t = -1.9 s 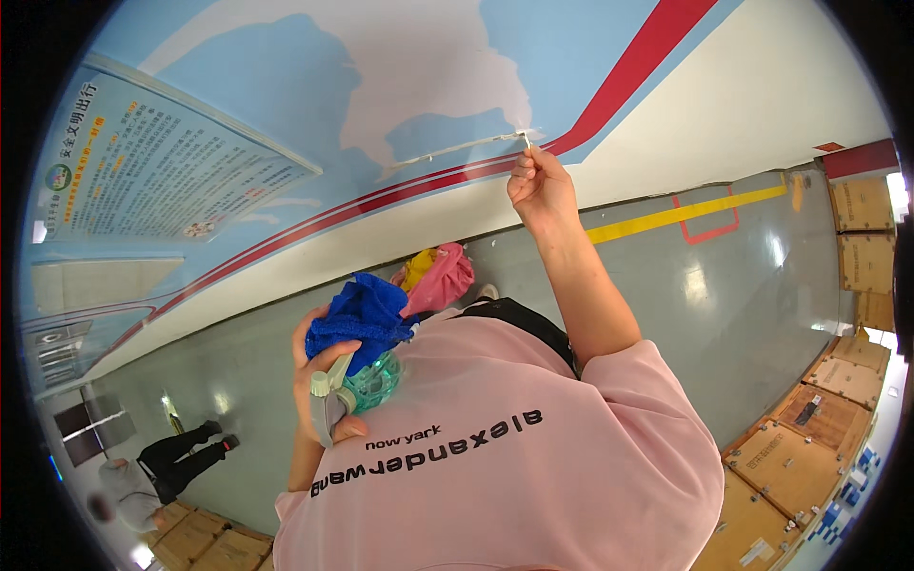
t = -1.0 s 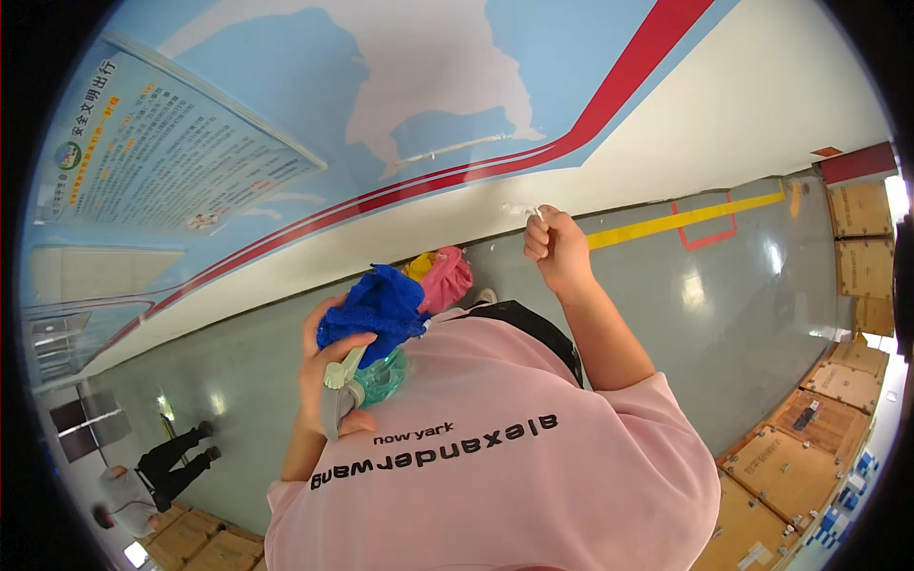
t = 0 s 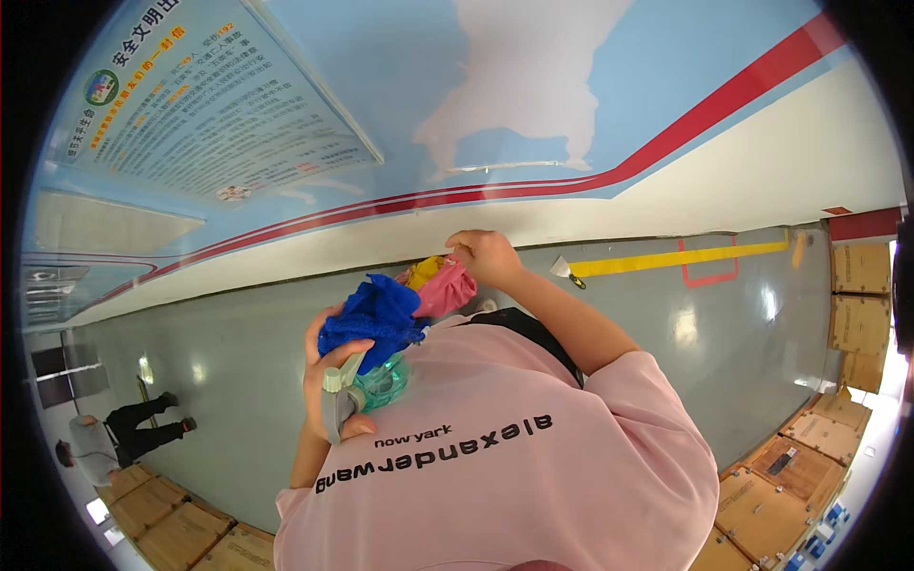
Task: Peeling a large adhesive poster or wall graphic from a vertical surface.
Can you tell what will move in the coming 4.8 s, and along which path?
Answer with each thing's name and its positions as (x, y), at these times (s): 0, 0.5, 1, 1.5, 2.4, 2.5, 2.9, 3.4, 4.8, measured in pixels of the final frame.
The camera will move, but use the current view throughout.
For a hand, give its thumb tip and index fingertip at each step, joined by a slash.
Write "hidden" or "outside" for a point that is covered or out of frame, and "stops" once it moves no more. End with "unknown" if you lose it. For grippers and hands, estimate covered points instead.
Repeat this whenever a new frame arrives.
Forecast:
blue cloth: (378, 314) (375, 311) (371, 312) (367, 314) (380, 305) (381, 304) (382, 298) (392, 299) (396, 321)
green spray bottle: (368, 382) (366, 379) (366, 381) (365, 383) (370, 375) (369, 375) (362, 373) (345, 371) (380, 396)
right hand: (449, 245)/(451, 244) (438, 169)/(438, 197) (456, 179)/(462, 188) (460, 179)/(469, 191) (445, 192)/(475, 199) (439, 194)/(474, 200) (483, 180)/(496, 195) (558, 170)/(550, 188) (489, 168)/(519, 177)

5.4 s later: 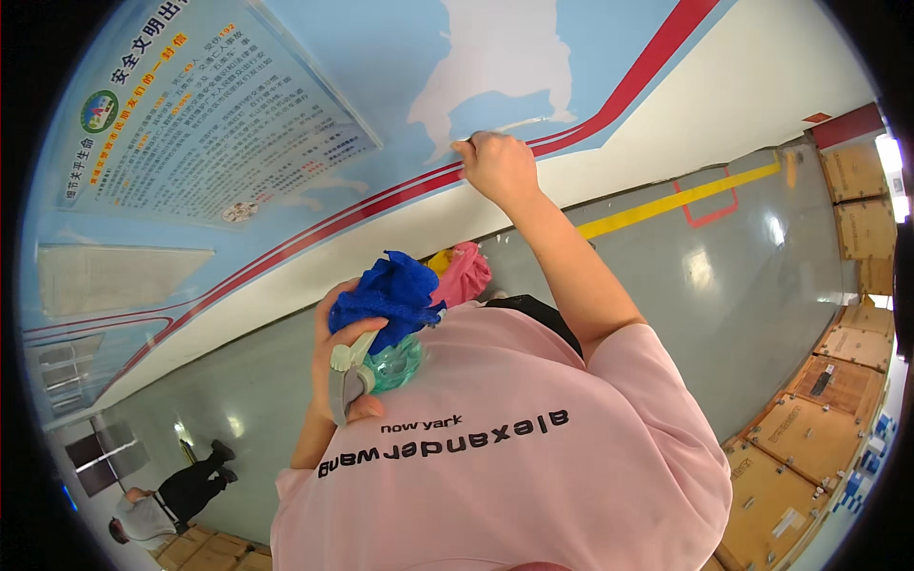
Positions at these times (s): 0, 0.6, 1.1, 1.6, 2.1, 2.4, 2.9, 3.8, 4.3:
green spray bottle: (380, 367) (372, 359) (369, 365) (369, 365) (364, 359) (359, 357) (356, 357) (357, 358) (357, 365)
left hand: (378, 398)/(376, 318) (372, 403)/(376, 310) (367, 402)/(367, 317) (369, 405)/(370, 319) (362, 399)/(366, 308) (358, 397)/(365, 308) (357, 398)/(369, 307) (358, 394)/(369, 310) (360, 404)/(369, 316)
right hand: (452, 146)/(474, 157) (443, 152)/(471, 160) (436, 157)/(462, 158) (433, 163)/(467, 174) (452, 152)/(468, 169) (449, 148)/(470, 170) (446, 152)/(466, 172) (441, 152)/(469, 170) (443, 143)/(464, 160)

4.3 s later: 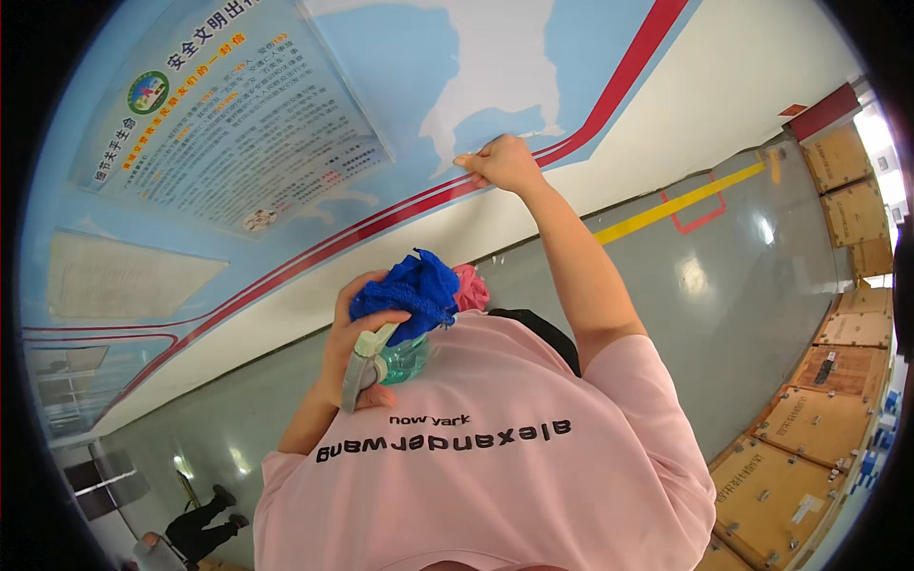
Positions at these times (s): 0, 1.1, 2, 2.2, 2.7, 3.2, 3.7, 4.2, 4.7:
right hand: (455, 158)/(474, 175) (463, 167)/(495, 176) (460, 166)/(492, 179) (461, 166)/(487, 176) (451, 174)/(487, 179) (441, 171)/(479, 175) (444, 175)/(479, 179) (469, 184)/(479, 192) (454, 166)/(461, 172)

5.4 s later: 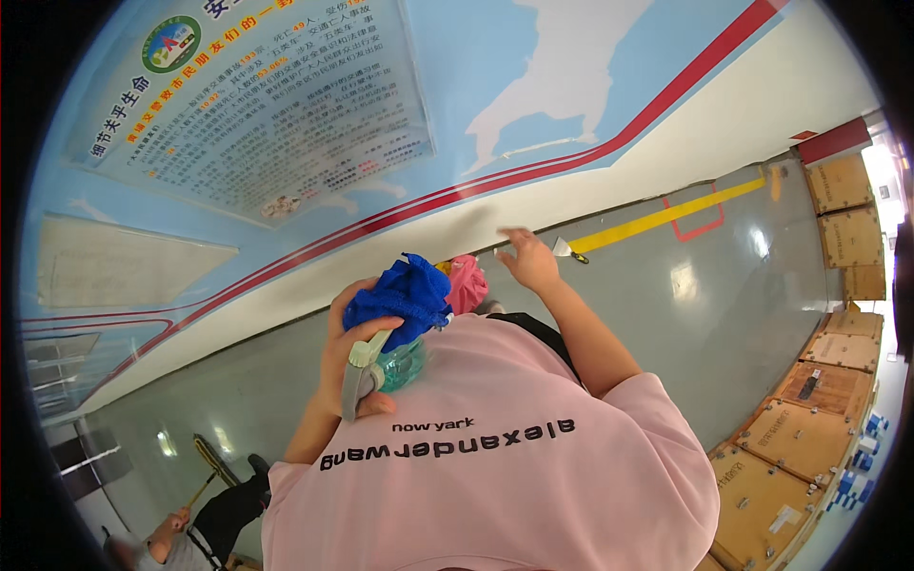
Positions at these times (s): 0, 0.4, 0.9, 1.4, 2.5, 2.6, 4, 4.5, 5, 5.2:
right hand: (495, 244)/(500, 245) (496, 240)/(502, 240) (522, 200)/(522, 205) (510, 167)/(507, 181) (516, 170)/(521, 178) stops

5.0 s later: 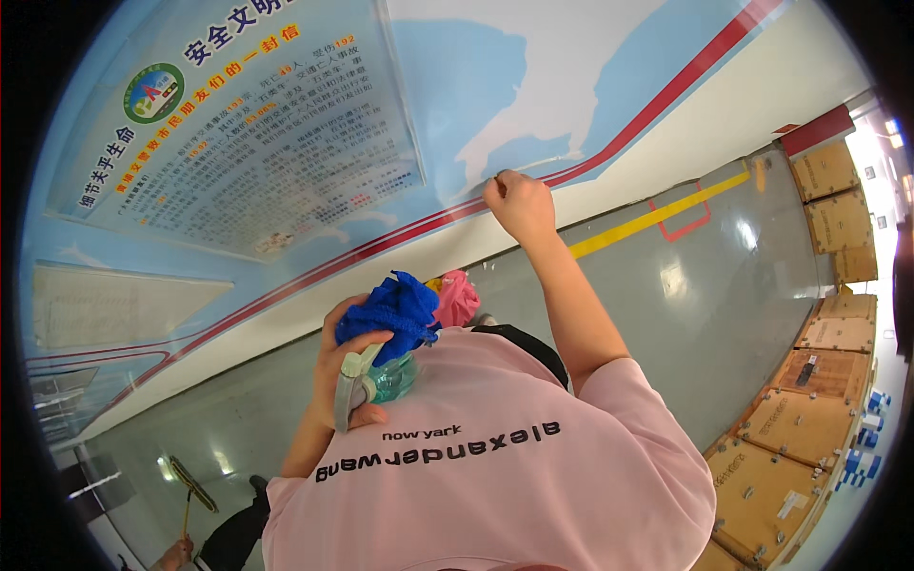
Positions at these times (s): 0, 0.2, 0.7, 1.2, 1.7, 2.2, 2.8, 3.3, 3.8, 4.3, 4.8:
strip of white adhesive tape: (516, 168) (516, 168) (516, 168) (505, 174) (506, 178) (500, 176) (507, 172) (512, 174) (550, 203) (460, 265) hidden
right hand: (491, 181)/(498, 187) (491, 183)/(499, 187) (492, 182)/(499, 181) (497, 183)/(501, 182) (505, 188)/(509, 187) (483, 192)/(502, 187) (502, 181)/(504, 182) (513, 189)/(516, 190) (541, 210)/(546, 217) (464, 264)/(459, 257) (415, 286)/(420, 284)

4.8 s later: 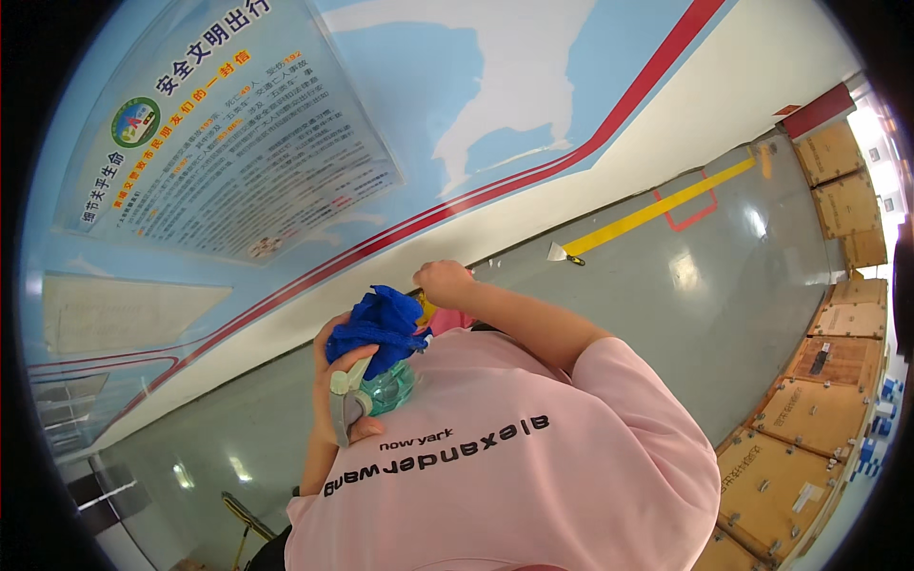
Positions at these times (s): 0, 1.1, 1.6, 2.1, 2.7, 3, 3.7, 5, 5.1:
blue cloth: (380, 325) (382, 325) (389, 322) (386, 323) (396, 319) (400, 317) (381, 330) (401, 318) (396, 322)
green spray bottle: (373, 393) (372, 394) (379, 390) (382, 390) (391, 385) (394, 382) (373, 396) (389, 386) (384, 389)
left hand: (382, 423)/(371, 347) (377, 425)/(373, 346) (389, 425)/(380, 344) (386, 405)/(373, 339) (393, 389)/(382, 334) (400, 391)/(386, 332) (355, 350)/(339, 309) (395, 417)/(384, 342) (394, 402)/(381, 342)
right hand: (419, 290)/(424, 288) (418, 271)/(417, 265) (537, 148)/(526, 165) (497, 149)/(479, 172) (473, 151)/(456, 176) (490, 139)/(460, 170) (512, 130)/(485, 151) (487, 145)/(466, 161) (489, 144)/(467, 161)

